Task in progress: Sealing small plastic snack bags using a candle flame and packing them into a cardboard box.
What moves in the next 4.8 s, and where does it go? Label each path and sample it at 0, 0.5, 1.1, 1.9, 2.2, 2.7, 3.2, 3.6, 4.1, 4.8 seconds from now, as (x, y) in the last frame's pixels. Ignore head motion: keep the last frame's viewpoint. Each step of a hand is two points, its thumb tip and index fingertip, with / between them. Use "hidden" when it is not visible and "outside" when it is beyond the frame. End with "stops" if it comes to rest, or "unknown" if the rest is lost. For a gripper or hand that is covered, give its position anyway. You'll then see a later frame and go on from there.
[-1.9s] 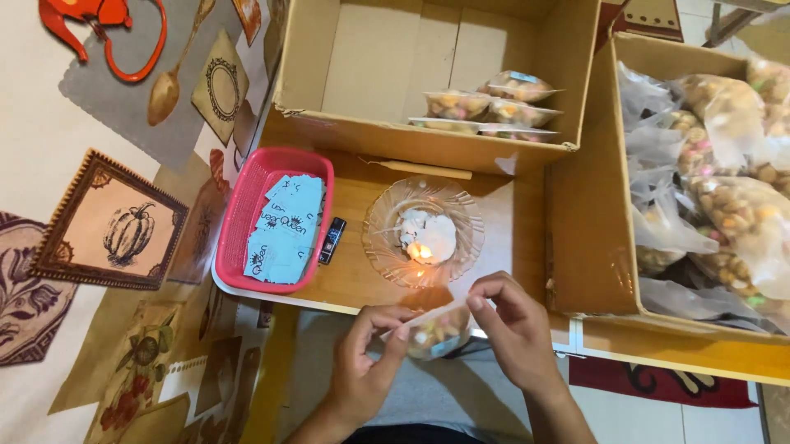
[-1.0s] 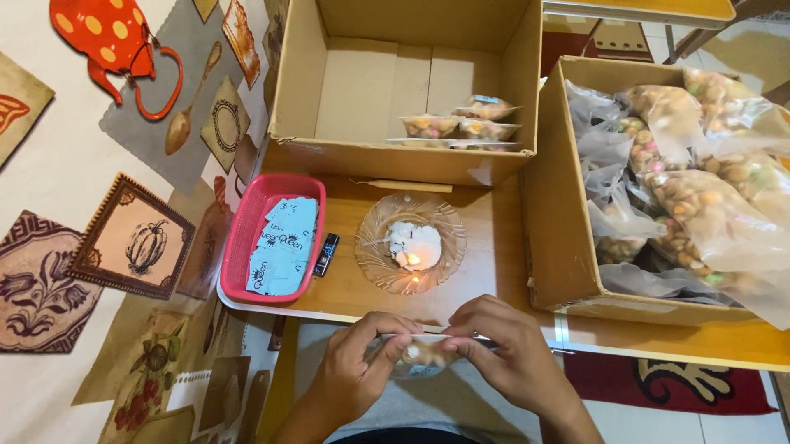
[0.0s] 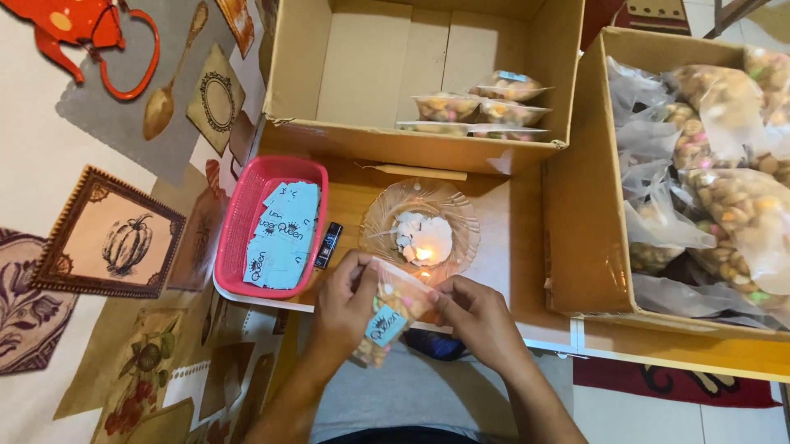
small clear snack bag with blue label: (389, 313) (391, 287) (393, 282) (401, 285) (404, 287) (409, 291) (414, 297) (410, 318) (422, 342) (433, 370)
left hand: (374, 265)/(376, 281) (378, 235)/(379, 245) (386, 227)/(384, 237) (394, 231)/(391, 242) (398, 234)/(396, 241) (405, 236)/(401, 245) (410, 241)/(407, 250) (398, 261)/(402, 271) (392, 317)/(397, 318) (416, 353)/(431, 346)
right hand: (431, 293)/(433, 308) (431, 270)/(431, 280) (434, 270)/(441, 282) (439, 270)/(447, 282) (444, 271)/(448, 283) (452, 278)/(453, 281) (457, 283)/(456, 289) (459, 301)/(462, 306) (450, 356)/(452, 324) (455, 363)/(480, 303)

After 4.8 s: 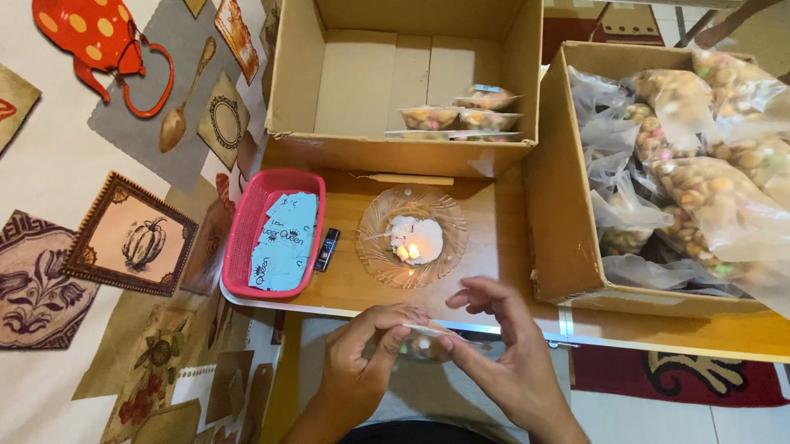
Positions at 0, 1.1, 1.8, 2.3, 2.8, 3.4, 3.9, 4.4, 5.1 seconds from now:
small clear snack bag with blue label: (422, 343) (423, 335) (419, 332) (414, 332) (400, 330) (398, 300) (403, 293) (407, 294) (413, 298)
left hand: (405, 326)/(419, 322) (406, 320)/(418, 318) (420, 321)/(424, 323) (397, 306)/(401, 306) (393, 281)/(393, 287) (394, 248)/(396, 254) (397, 244)/(399, 252) (401, 247)/(399, 254) (403, 249)/(399, 242)
right hand: (442, 337)/(463, 283) (434, 328)/(445, 272) (428, 329)/(431, 331) (443, 326)/(450, 332) (423, 299)/(424, 309) (429, 273)/(424, 283) (433, 268)/(427, 276) (438, 270)/(431, 276) (441, 275)/(435, 281)

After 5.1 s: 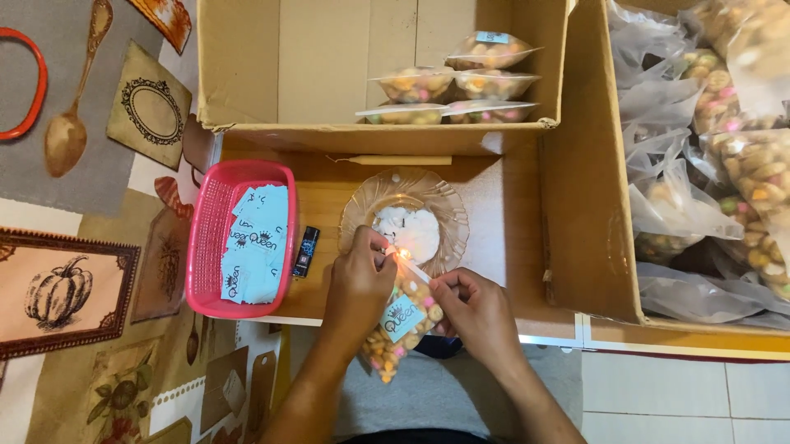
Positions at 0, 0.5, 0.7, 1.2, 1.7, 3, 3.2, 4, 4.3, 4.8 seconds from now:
small clear snack bag with blue label: (401, 317) (403, 338) (402, 352) (408, 375) (417, 415) (410, 407) (415, 408) (397, 406) (396, 403) (386, 427)
left hand: (388, 259)/(383, 250) (377, 277)/(362, 265) (377, 310)/(376, 293) (386, 355)/(389, 351) (341, 383)/(336, 335) (433, 426)/(423, 359) (426, 421)/(414, 359) (423, 419)/(406, 368) (421, 422)/(410, 357) outside/(407, 375)
right hand: (434, 288)/(427, 293) (433, 304)/(429, 310) (433, 327)/(433, 317) (442, 388)/(443, 385) (441, 415)/(443, 402) (418, 420)/(414, 382) (390, 431)/(412, 334) (373, 436)/(373, 371) (397, 417)/(395, 395) outside/(392, 423)

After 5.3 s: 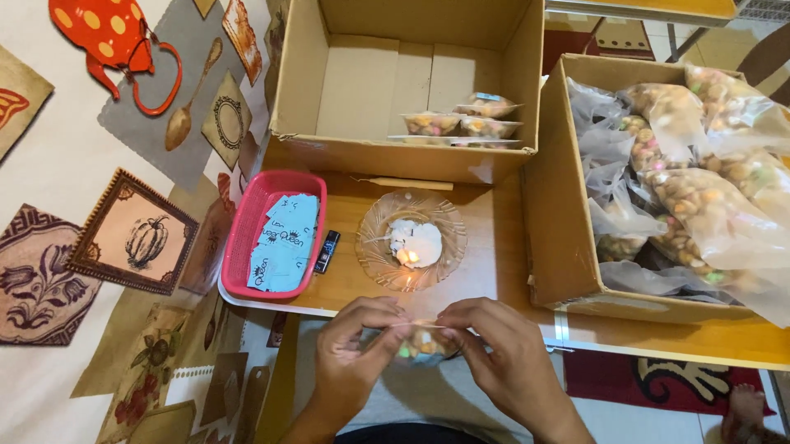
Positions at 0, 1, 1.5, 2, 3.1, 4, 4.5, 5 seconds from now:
small clear snack bag with blue label: (423, 343) (431, 346) (420, 331) (427, 325) (444, 291) stops
left hand: (408, 332)/(408, 326) (424, 321)/(432, 319) (398, 289)/(400, 300) (390, 291)/(391, 303) (404, 277)/(402, 297) (397, 278)/(387, 290) (393, 279)/(384, 292) (392, 277)/(381, 292)
right hand: (444, 332)/(438, 323) (463, 314)/(463, 317) (441, 281)/(440, 291) (441, 262)/(441, 274) (442, 236)/(446, 255) (440, 236)/(442, 237) (432, 236)/(440, 243) (432, 235)/(436, 244)

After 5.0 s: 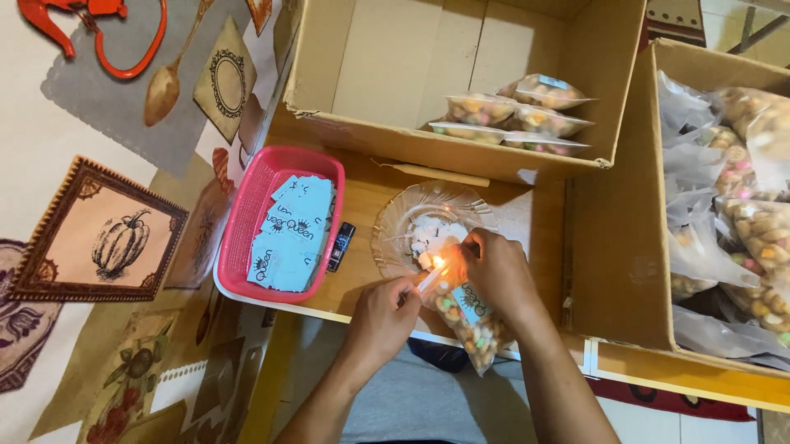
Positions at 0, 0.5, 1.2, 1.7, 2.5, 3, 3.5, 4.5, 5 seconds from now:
small clear snack bag with blue label: (467, 311) (480, 302) (471, 312) (470, 333) (478, 399) (470, 428) (482, 442) (543, 441) (574, 442)
left hand: (414, 293)/(400, 311) (428, 284)/(428, 302) (417, 293)/(417, 310) (413, 314)/(405, 332) (444, 397)/(452, 387) (446, 410)/(459, 404) (468, 420)/(474, 417) (532, 424)/(541, 420) (570, 427)/(574, 424)
right hand: (462, 245)/(465, 254) (475, 240)/(476, 246) (468, 247)/(465, 253) (462, 265)/(470, 274) (530, 377)/(517, 374) (499, 428)/(486, 410) (495, 434)/(488, 422) (560, 435)/(554, 424) (594, 440)/(590, 430)

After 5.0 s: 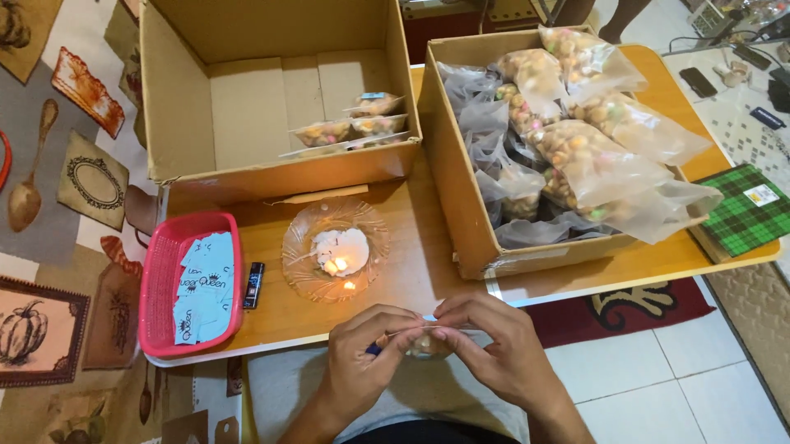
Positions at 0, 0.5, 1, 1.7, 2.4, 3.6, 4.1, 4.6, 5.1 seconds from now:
small clear snack bag with blue label: (426, 342) (460, 330) (468, 333) (398, 350) (325, 344) (347, 310) stops
left hand: (418, 331)/(423, 328) (447, 318)/(448, 318) (455, 325)/(452, 324) (372, 332)/(374, 332) (283, 325)/(286, 326) (347, 297)/(331, 270) (337, 292)/(320, 270) (348, 292)/(333, 271) (343, 290)/(327, 269)
right hand: (436, 333)/(438, 328) (476, 324)/(474, 320) (487, 321)/(483, 322) (405, 350)/(402, 326) (392, 309)/(389, 316) (358, 265)/(359, 273) (351, 263)/(360, 274) stops

